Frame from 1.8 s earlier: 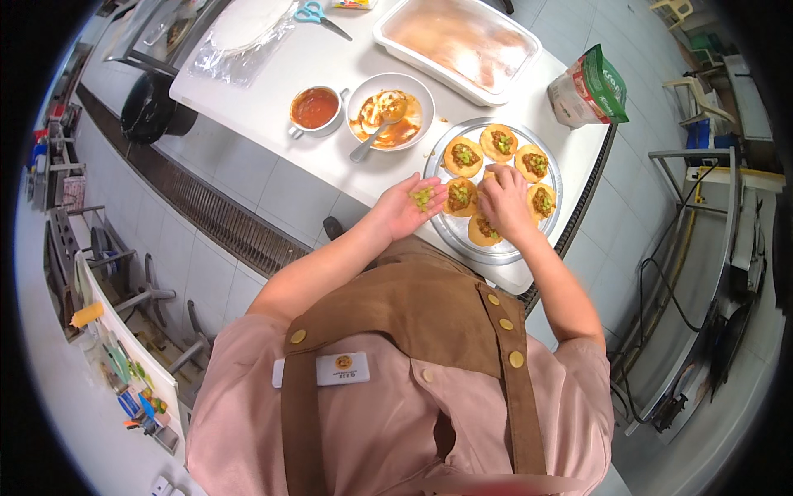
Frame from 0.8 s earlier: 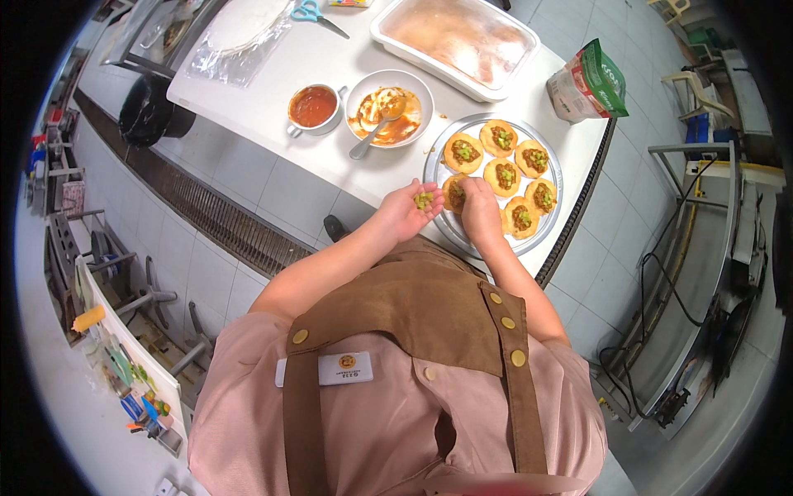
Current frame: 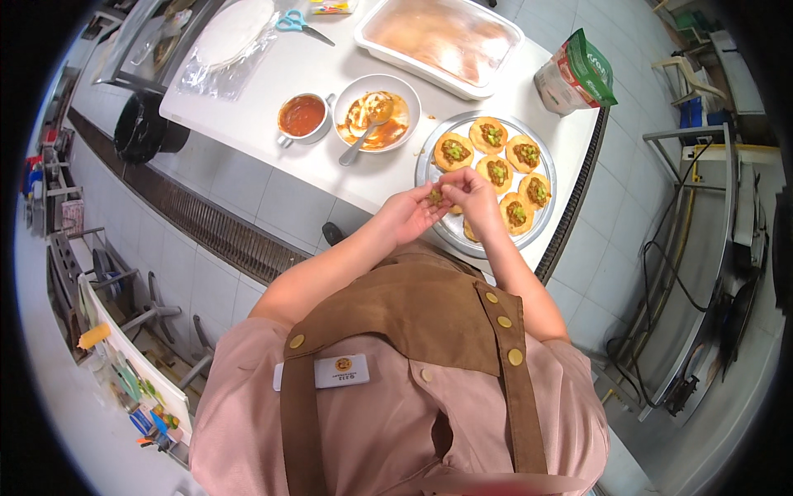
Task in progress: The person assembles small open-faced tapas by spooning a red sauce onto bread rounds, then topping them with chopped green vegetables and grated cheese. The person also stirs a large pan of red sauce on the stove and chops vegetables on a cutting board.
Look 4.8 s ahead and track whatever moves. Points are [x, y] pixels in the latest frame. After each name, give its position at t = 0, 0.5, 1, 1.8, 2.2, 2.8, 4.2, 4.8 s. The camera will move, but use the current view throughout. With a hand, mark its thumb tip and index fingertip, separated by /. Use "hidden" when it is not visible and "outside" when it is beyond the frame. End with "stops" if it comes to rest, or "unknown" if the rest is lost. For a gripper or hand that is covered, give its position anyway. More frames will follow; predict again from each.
handful of chopped green pepper: hidden hidden hidden hidden hidden [147, 416] [153, 392] [155, 387]
left hand: [426, 180]/[442, 187] [418, 184]/[431, 186] [422, 156]/[461, 180] [426, 188]/[431, 185] [347, 219]/[352, 212] [231, 367]/[233, 360] [164, 391]/[162, 394] [161, 399]/[161, 398]
right hand: [445, 188]/[444, 182] [492, 132]/[486, 126] [440, 199]/[443, 181] [509, 175]/[502, 167] [494, 156]/[494, 150] [200, 295]/[197, 290] [161, 383]/[158, 392] [152, 383]/[151, 384]

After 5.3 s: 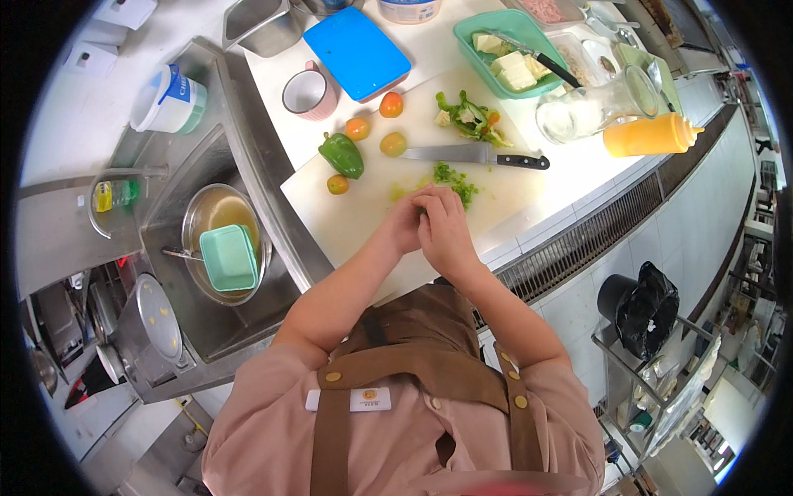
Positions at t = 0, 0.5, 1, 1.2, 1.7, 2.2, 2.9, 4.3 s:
handful of chopped green pepper: [454, 182] [409, 206] [455, 211] [504, 254] [460, 427] [433, 491] outside outside
left hand: [429, 184]/[445, 190] [407, 182]/[418, 188] [467, 187]/[481, 196] [519, 231]/[531, 244] [514, 438]/[514, 446] [437, 495]/outside outside outside
right hand: [425, 210]/[424, 198] [460, 204]/[456, 187] [470, 222]/[465, 207] [524, 276]/[524, 261] [491, 455]/[505, 454] outside outside outside

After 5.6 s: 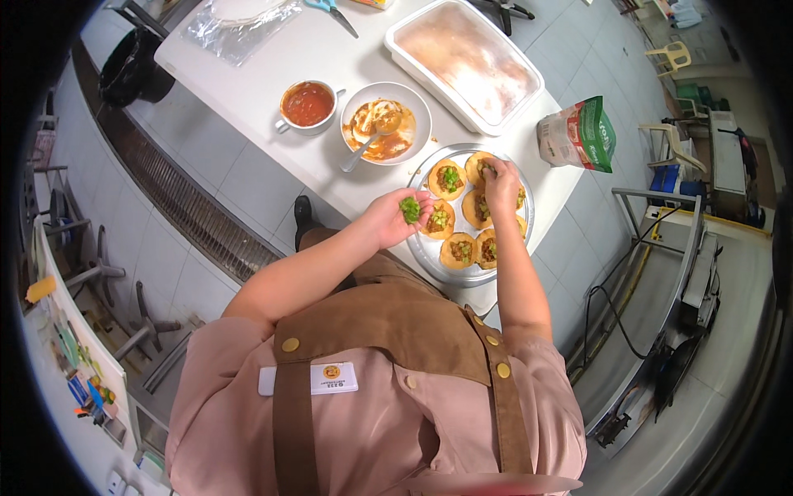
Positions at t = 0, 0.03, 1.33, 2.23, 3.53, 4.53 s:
handful of chopped green pepper: [410, 210] [410, 210] [428, 217] [418, 217] [409, 217] [406, 220]
left hand: [415, 191]/[424, 196] [415, 191]/[424, 196] [428, 192]/[444, 200] [422, 198]/[434, 203] [413, 199]/[426, 203] [410, 200]/[424, 205]
right hand: [489, 173]/[488, 161] [490, 173]/[489, 162] [437, 213]/[440, 203] [492, 215]/[488, 200] [499, 196]/[496, 192] [501, 223]/[501, 211]

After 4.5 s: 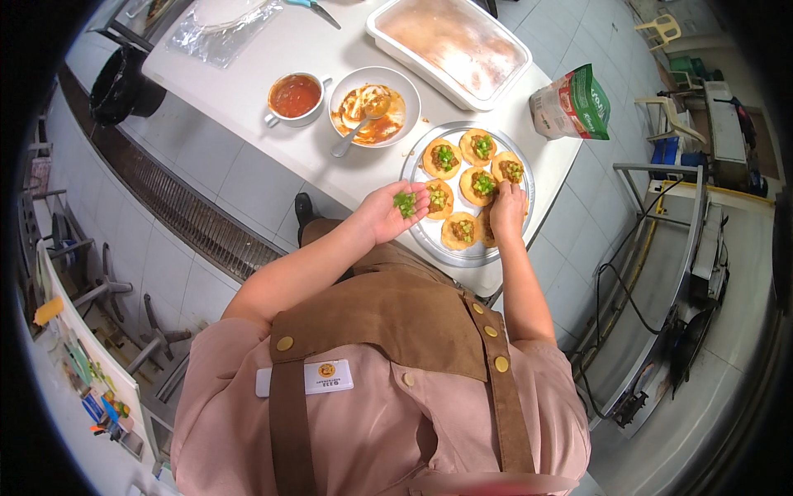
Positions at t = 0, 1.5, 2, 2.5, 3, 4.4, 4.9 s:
handful of chopped green pepper: [404, 203] [401, 205] [416, 206] [395, 208] [397, 208] [423, 222] [391, 183]
left hand: [406, 183]/[420, 187] [402, 184]/[417, 188] [411, 178]/[434, 190] [391, 185]/[406, 192] [394, 186]/[411, 192] [428, 202]/[440, 211] [410, 182]/[405, 187]
right hand: [502, 200]/[501, 189] [520, 170]/[519, 164] [416, 216]/[415, 196] [444, 205]/[446, 194] [450, 202]/[448, 191] [437, 228]/[433, 215] [499, 220]/[501, 216]

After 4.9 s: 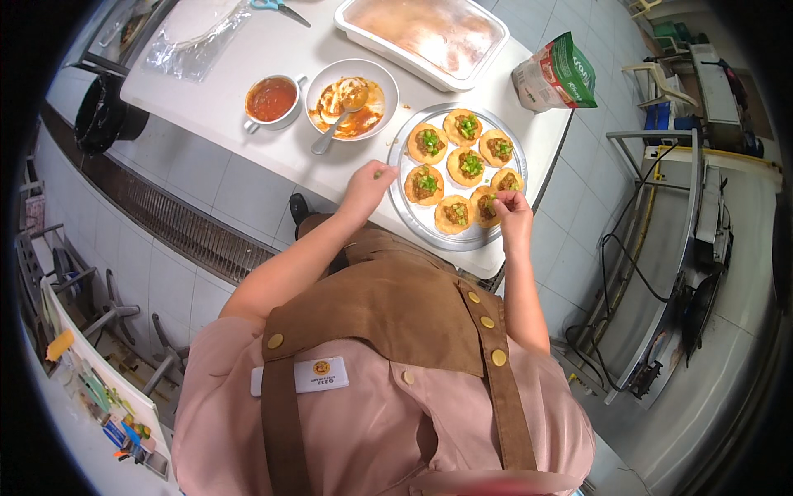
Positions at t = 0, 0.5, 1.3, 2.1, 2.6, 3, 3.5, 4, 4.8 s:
left hand: [397, 170]/[394, 177] [383, 177]/[379, 169] [373, 183]/[367, 181] [315, 186]/[320, 192] [310, 166]/[359, 176] [373, 160]/[426, 191] [425, 188]/[435, 193] [409, 193]/[413, 193] [444, 214]/[444, 207]
right hand: [493, 200]/[495, 196] [501, 210]/[497, 199] [411, 187]/[409, 182] [349, 203]/[348, 198] [340, 208]/[333, 182] [405, 220]/[401, 209] [507, 183]/[509, 179] [523, 184]/[522, 178] [510, 209]/[513, 210]

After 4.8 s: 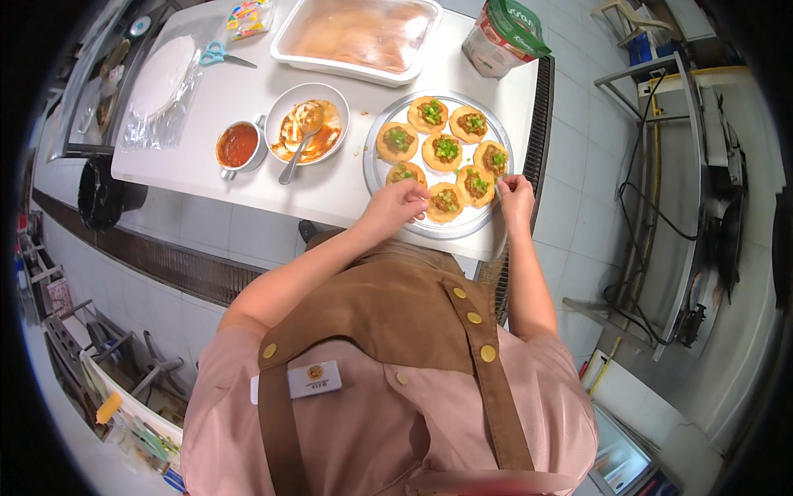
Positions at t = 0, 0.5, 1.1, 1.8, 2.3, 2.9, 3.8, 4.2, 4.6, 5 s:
pinch of green pepper bits: hidden hidden hidden hidden hidden [171, 464] [167, 451] [169, 448] [151, 445] [171, 412]
left hand: [427, 206]/[427, 200] [448, 202]/[451, 197] [391, 193]/[393, 179] [313, 241]/[309, 230] [251, 355]/[246, 349] [269, 422]/[266, 421] [250, 444]/[252, 444] [242, 443]/[243, 442] [238, 439]/[235, 436] [231, 410]/[227, 403]
right hand: [502, 183]/[506, 183] [507, 169]/[512, 167] [457, 174]/[464, 168] [466, 176]/[472, 171] [323, 192]/[318, 184] [174, 408]/[168, 409] [176, 434]/[177, 436] [175, 437]/[174, 438] [155, 418]/[154, 416] [190, 359]/[188, 353]

